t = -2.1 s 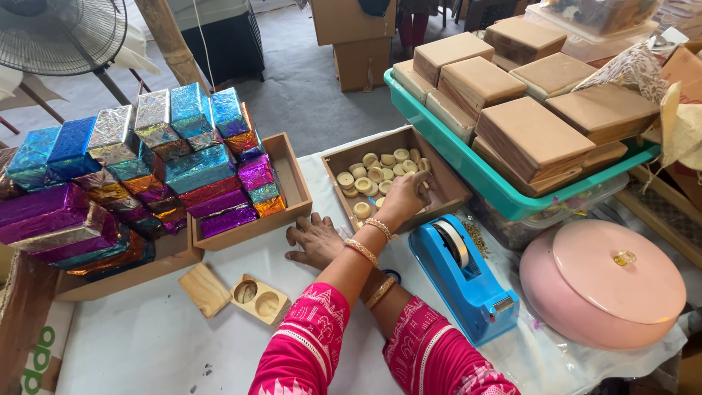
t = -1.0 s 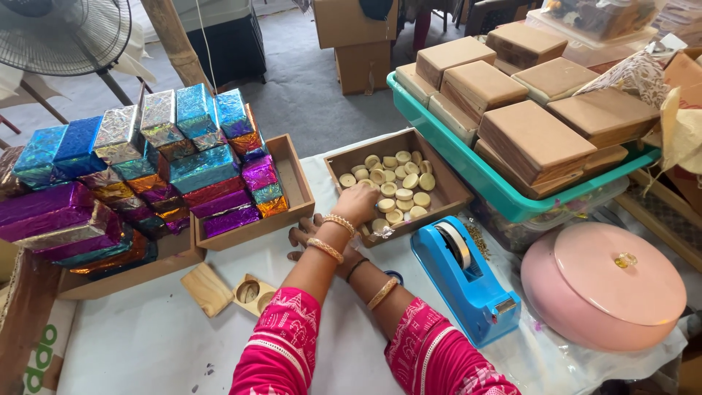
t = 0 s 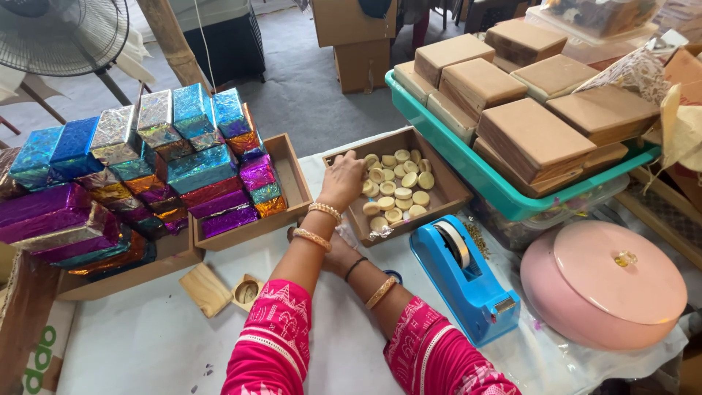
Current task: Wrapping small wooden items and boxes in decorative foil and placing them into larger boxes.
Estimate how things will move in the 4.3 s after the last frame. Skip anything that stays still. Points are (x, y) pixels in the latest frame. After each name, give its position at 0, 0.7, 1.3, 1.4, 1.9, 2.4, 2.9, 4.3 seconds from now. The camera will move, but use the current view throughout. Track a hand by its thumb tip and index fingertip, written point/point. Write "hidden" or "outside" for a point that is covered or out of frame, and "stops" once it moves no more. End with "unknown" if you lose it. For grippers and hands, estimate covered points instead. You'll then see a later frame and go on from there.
left hand: (364, 175)/(361, 171) (392, 223)/(399, 212) (392, 195)/(382, 189) (390, 195)/(385, 182) (370, 206)/(364, 206) (386, 186)/(390, 176) (400, 162)/(401, 164) (349, 165)/(348, 164)
right hand: (294, 247)/(297, 240) (295, 261)/(298, 253) (295, 255)/(300, 245) (297, 251)/(299, 244) (298, 254)/(292, 236) (294, 252)/(295, 240) (285, 262)/(292, 247) (301, 223)/(297, 223)

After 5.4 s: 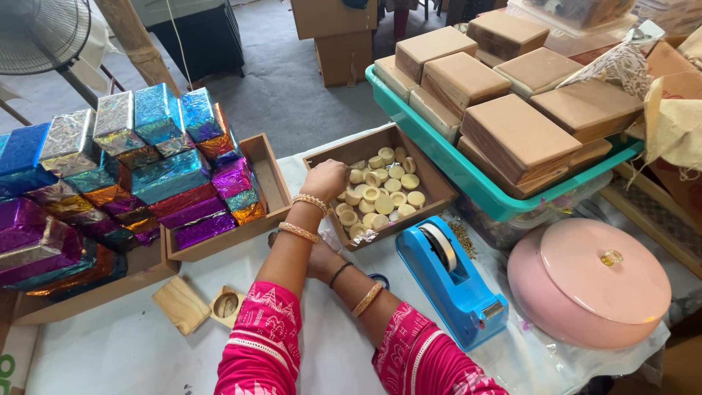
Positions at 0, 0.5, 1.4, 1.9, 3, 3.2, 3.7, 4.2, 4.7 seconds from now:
pale pink cloth: hidden hidden hidden hidden (250, 312) (256, 289) (296, 267) (276, 305) (202, 320)
small round wooden cup: hidden hidden hidden (338, 205) (262, 257) (249, 266) (259, 303) stops
small round wooden cup: hidden hidden hidden hidden hidden hidden (250, 273) (225, 281) hidden
left hand: (343, 178)/(343, 181) (352, 220)/(350, 209) (377, 196)/(382, 181) (346, 204)/(338, 193) (256, 270)/(264, 264) (257, 257)/(254, 251) (259, 272)/(259, 267) (224, 264)/(223, 253) (181, 276)/(201, 249)
right hand: (274, 252)/(271, 247) (272, 253)/(277, 249) (284, 267)/(282, 264) (284, 253)/(280, 233) (237, 284)/(241, 275) (265, 236)/(269, 231) (285, 253)/(277, 225) (260, 282)/(250, 265) (218, 302)/(201, 282)

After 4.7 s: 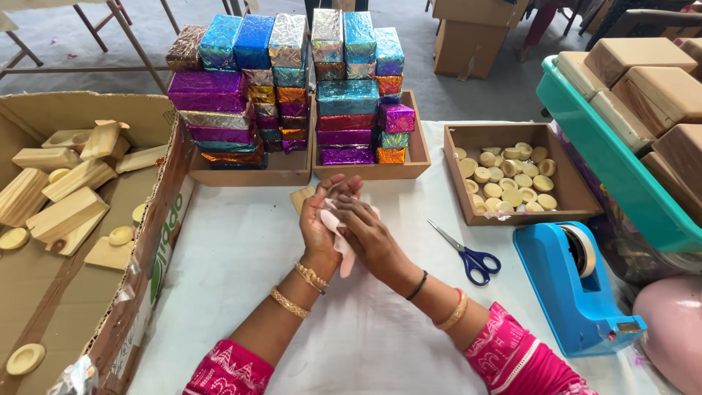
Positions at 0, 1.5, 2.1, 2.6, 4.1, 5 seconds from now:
wooden box base with two round recesses: (363, 246) (363, 246) (358, 238) (366, 235) (377, 195) (382, 187)
flat wooden box lid: (302, 200) (320, 223) (320, 208) (355, 219) (375, 185) (380, 179)
pale pink cloth: (341, 235) (425, 224) (439, 214) stops
small round wooden cup: (367, 244) (367, 244) (367, 245) (374, 231) hidden hidden
left hand: (319, 194)/(340, 177) (326, 194)/(316, 187) (328, 198)/(308, 173) (346, 241)/(359, 198) outside outside
right hand: (344, 227)/(339, 205) (422, 209)/(418, 189) (358, 268)/(363, 219) (373, 249)/(372, 202) (389, 214)/(393, 180) (392, 204)/(397, 175)

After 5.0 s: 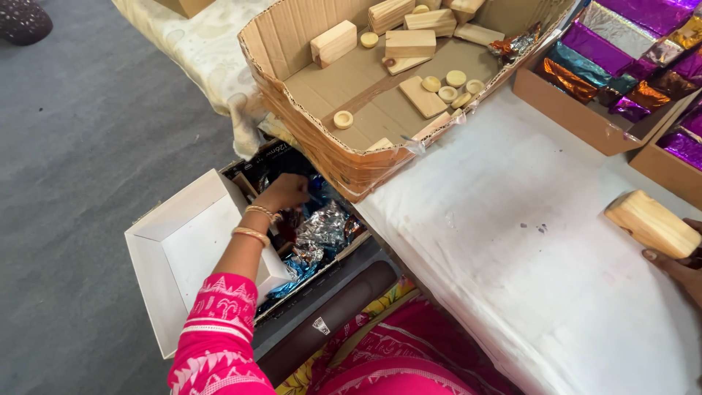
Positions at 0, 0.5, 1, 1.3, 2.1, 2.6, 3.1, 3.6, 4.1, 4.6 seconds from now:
left hand: (307, 201)/(303, 196) (329, 228)/(330, 203) (353, 241)/(352, 238) (359, 236)/(360, 234) (322, 176)/(321, 180) (327, 177)/(321, 171) (319, 181)/(310, 174) (323, 171)/(316, 167) (317, 177)/(310, 178) (325, 180)/(318, 176)

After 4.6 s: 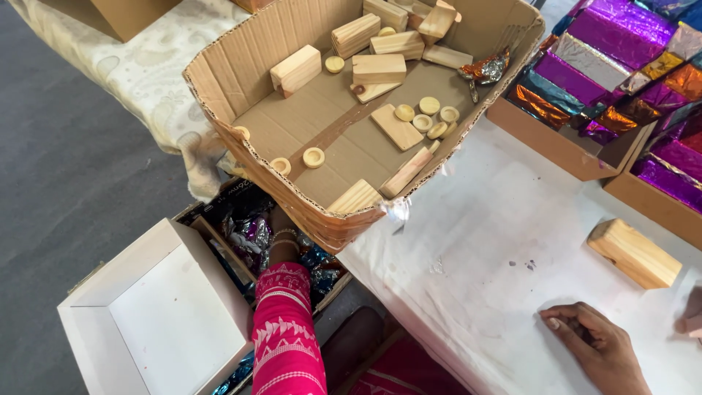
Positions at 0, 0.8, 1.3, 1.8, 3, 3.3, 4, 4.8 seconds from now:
blue and silver foil sheet: hidden hidden hidden (253, 197) (272, 254) (284, 263) (303, 262) (278, 250)
left hand: (302, 200)/(295, 197) (301, 204)/(298, 205) (296, 200)/(293, 198) (287, 168)/(280, 164) (321, 288)/(322, 280) (328, 310)/(330, 296) (291, 241)/(294, 237) (236, 204)/(238, 202)
right hand: (549, 323)/(547, 319) (544, 321)/(542, 317) (545, 318)/(543, 315) (544, 315)/(539, 310) (418, 338)/(408, 308) (341, 305)/(324, 281) (352, 294)/(344, 294) (354, 300)/(339, 290)

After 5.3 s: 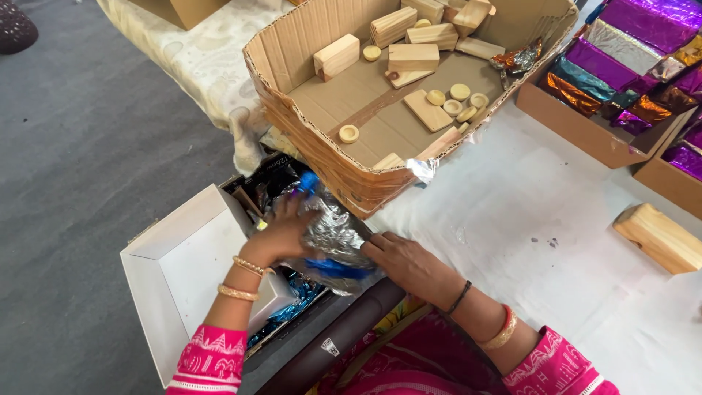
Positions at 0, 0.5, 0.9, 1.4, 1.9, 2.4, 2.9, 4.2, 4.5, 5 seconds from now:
blue and silver foil sheet: (329, 236) (326, 265) (317, 250) (358, 234) (387, 229) (443, 217) (445, 223) (463, 268) (448, 260) (451, 273)
left hand: (315, 256)/(317, 210) (324, 237)/(328, 231) (295, 200)/(297, 192) (294, 193)/(311, 179) (311, 170)/(309, 173) (319, 184)/(310, 178) (319, 197)/(316, 176) (315, 209)/(290, 205) (316, 210)/(295, 202) (317, 211)/(301, 206)
right hand: (379, 266)/(370, 254) (367, 288)/(345, 272) (370, 288)/(362, 285) (392, 240)/(389, 233) (462, 217)/(459, 206) (508, 216)/(507, 207) (511, 221)/(510, 213) (530, 243)/(528, 224) (523, 243)/(520, 223) (531, 256)/(530, 236)

